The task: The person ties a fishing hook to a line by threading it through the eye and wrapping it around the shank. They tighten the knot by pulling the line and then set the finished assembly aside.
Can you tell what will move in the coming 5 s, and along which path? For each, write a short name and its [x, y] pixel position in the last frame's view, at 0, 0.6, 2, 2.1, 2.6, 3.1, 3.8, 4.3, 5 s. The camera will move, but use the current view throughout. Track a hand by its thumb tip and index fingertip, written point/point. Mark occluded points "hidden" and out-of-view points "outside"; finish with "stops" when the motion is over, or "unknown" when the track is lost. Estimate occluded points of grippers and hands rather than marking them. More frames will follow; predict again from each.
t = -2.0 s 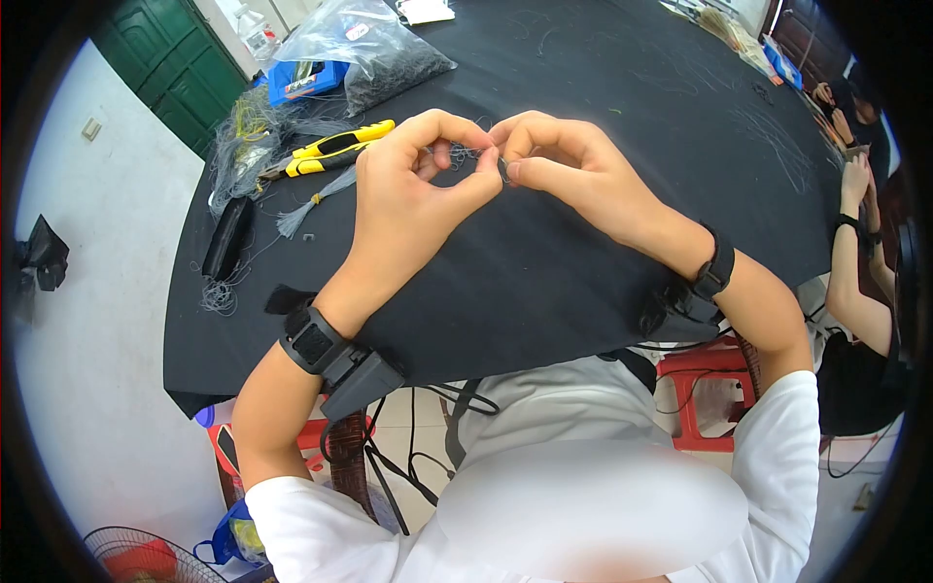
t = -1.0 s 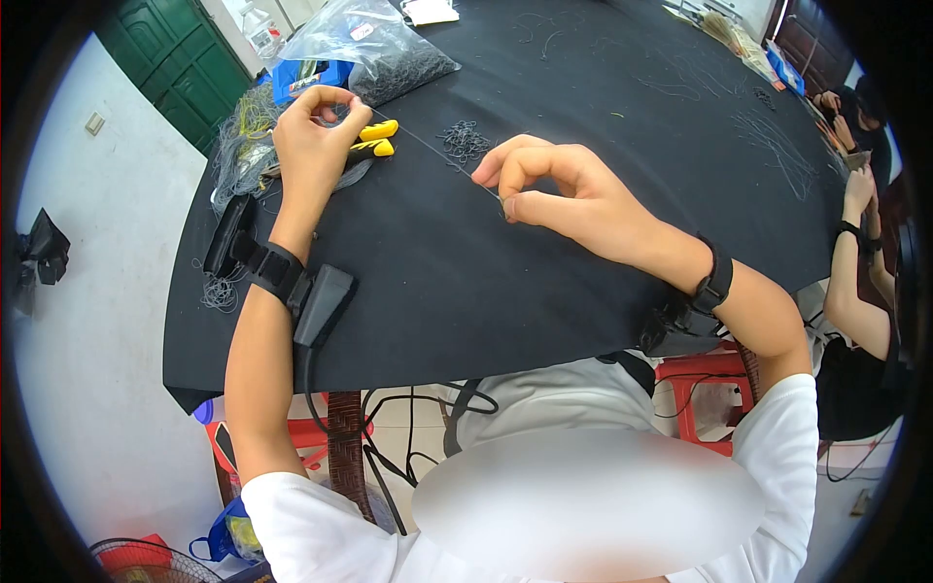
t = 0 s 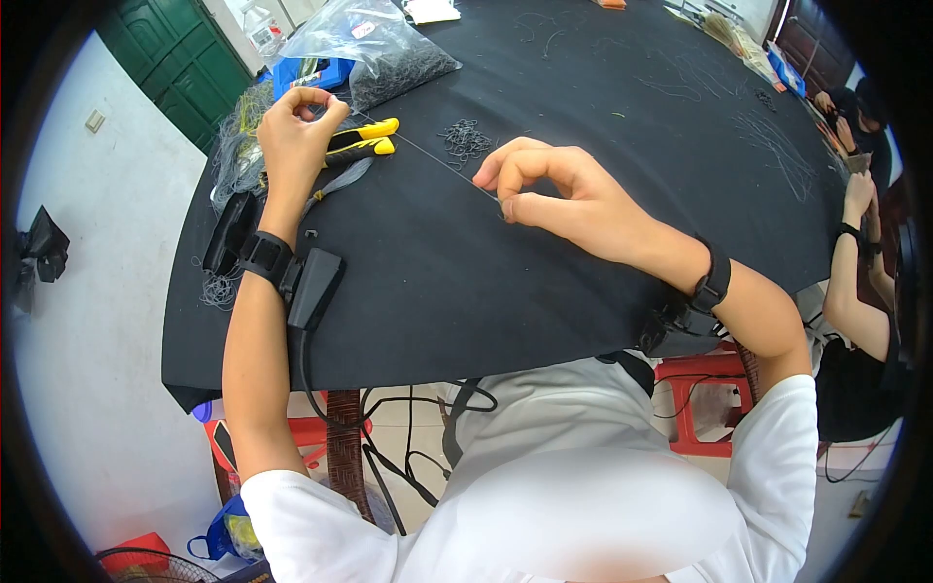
gray fishing line with hook: [430, 154] [464, 186] [482, 195] [487, 190] [498, 189] [508, 197] [508, 206] [512, 215] [505, 130]
left hand: [339, 102]/[325, 102] [450, 100]/[449, 94] [505, 141]/[505, 126] [505, 142]/[508, 126] [503, 144]/[502, 126] [504, 154]/[507, 141] [501, 164]/[502, 151] [467, 137]/[465, 125] [481, 132]/[478, 125]
right hand: [509, 210]/[517, 215] [516, 149]/[498, 144] [529, 141]/[511, 145] [532, 142]/[515, 144] [535, 137]/[522, 148] [533, 147]/[524, 160] [525, 160]/[515, 166] [526, 154]/[509, 172] [521, 138]/[575, 166]

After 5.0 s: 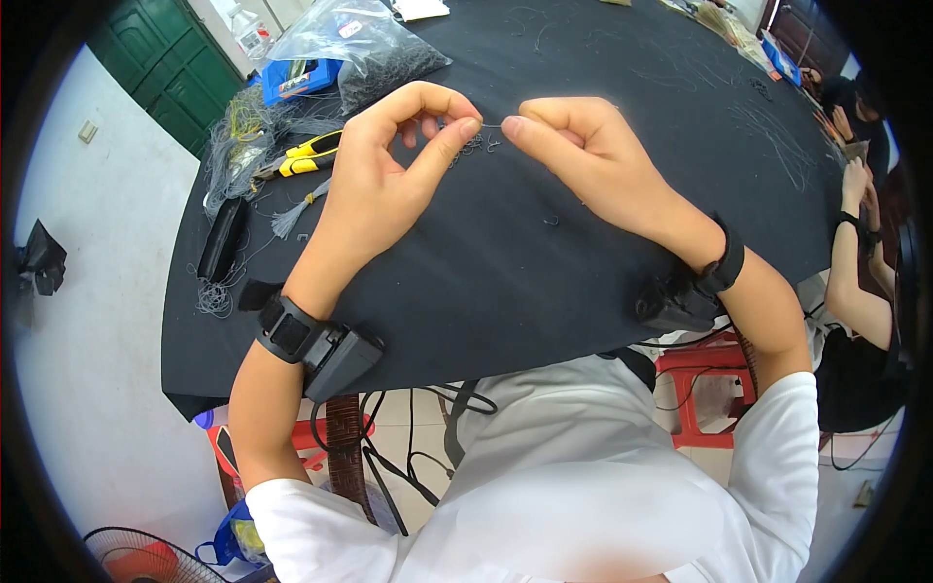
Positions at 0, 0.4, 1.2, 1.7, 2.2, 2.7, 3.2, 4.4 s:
gray fishing line with hook: [494, 125] [499, 123] [509, 144] [509, 146] [509, 147] [506, 129] [507, 130] [517, 126]
left hand: [469, 129]/[466, 122] [468, 130]/[465, 125] [489, 149]/[485, 141] [494, 153]/[489, 144] [492, 156]/[488, 144] [470, 137]/[465, 130] stops
right hand: [511, 133]/[568, 161] [521, 125]/[574, 152] [519, 133]/[552, 171] [516, 136]/[544, 172] unknown

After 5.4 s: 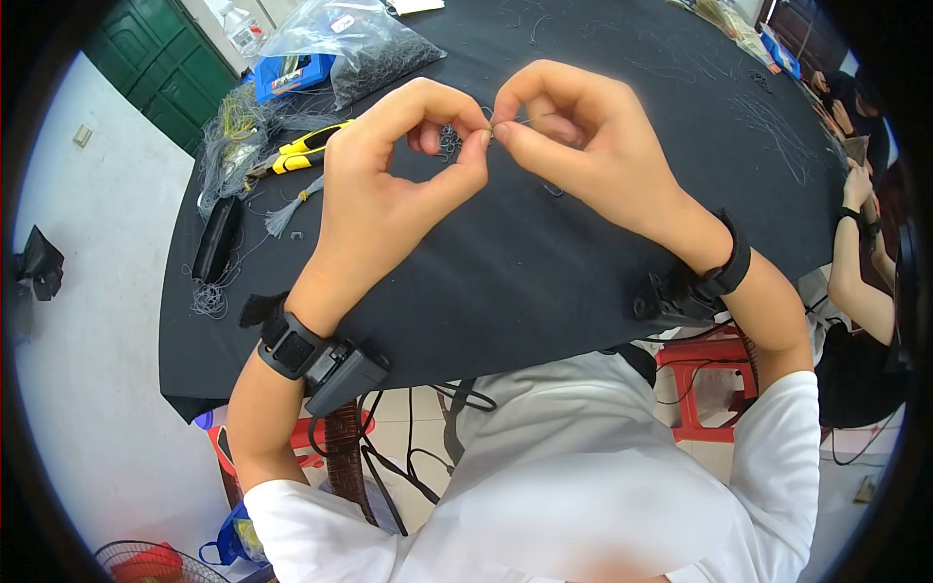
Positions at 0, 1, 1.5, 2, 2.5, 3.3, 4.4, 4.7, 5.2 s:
gray fishing line with hook: [493, 127] [494, 126] [492, 111] [500, 115] [502, 106] [511, 109] [529, 94] [524, 31] [716, 35]
left hand: [476, 144]/[471, 127] [474, 144]/[475, 124] [469, 132]/[466, 117] [467, 137]/[465, 119] [458, 132]/[459, 112] [456, 136]/[459, 116] [433, 123]/[432, 114] [397, 100]/[397, 91] [451, 125]/[457, 113]
right hand: [513, 140]/[510, 131] [508, 136]/[510, 140] [516, 108]/[490, 106] [509, 131]/[526, 106] [525, 106]/[560, 112] [531, 107]/[588, 117] [548, 74]/[612, 87] [586, 14]/[596, 39] outside

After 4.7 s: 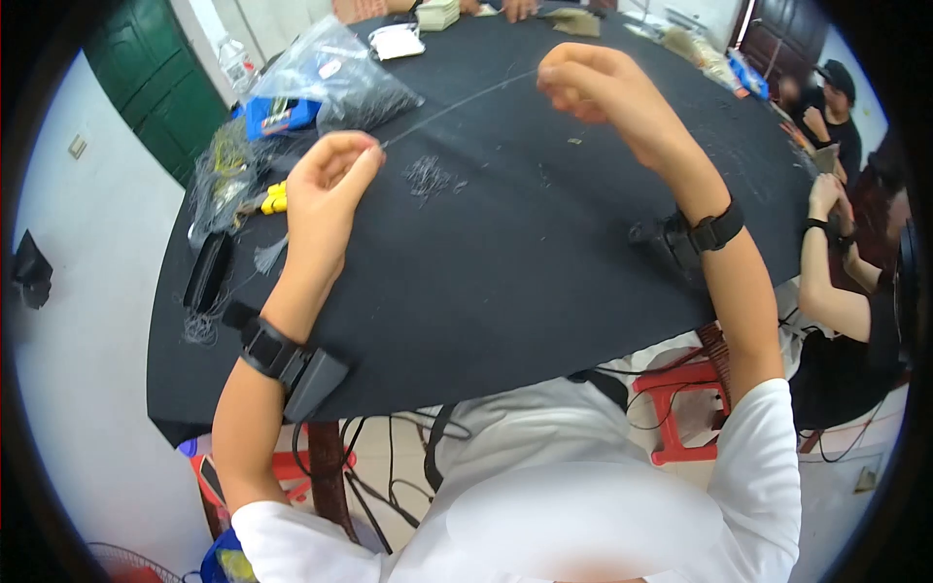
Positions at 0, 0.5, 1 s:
gray fishing line with hook: [488, 90] [666, 76] hidden
left hand: [377, 153]/[377, 144] [424, 178]/[429, 166] [441, 199]/[442, 206]
right hand: [543, 72]/[552, 94] [680, 25]/[675, 36] [784, 63]/[778, 67]

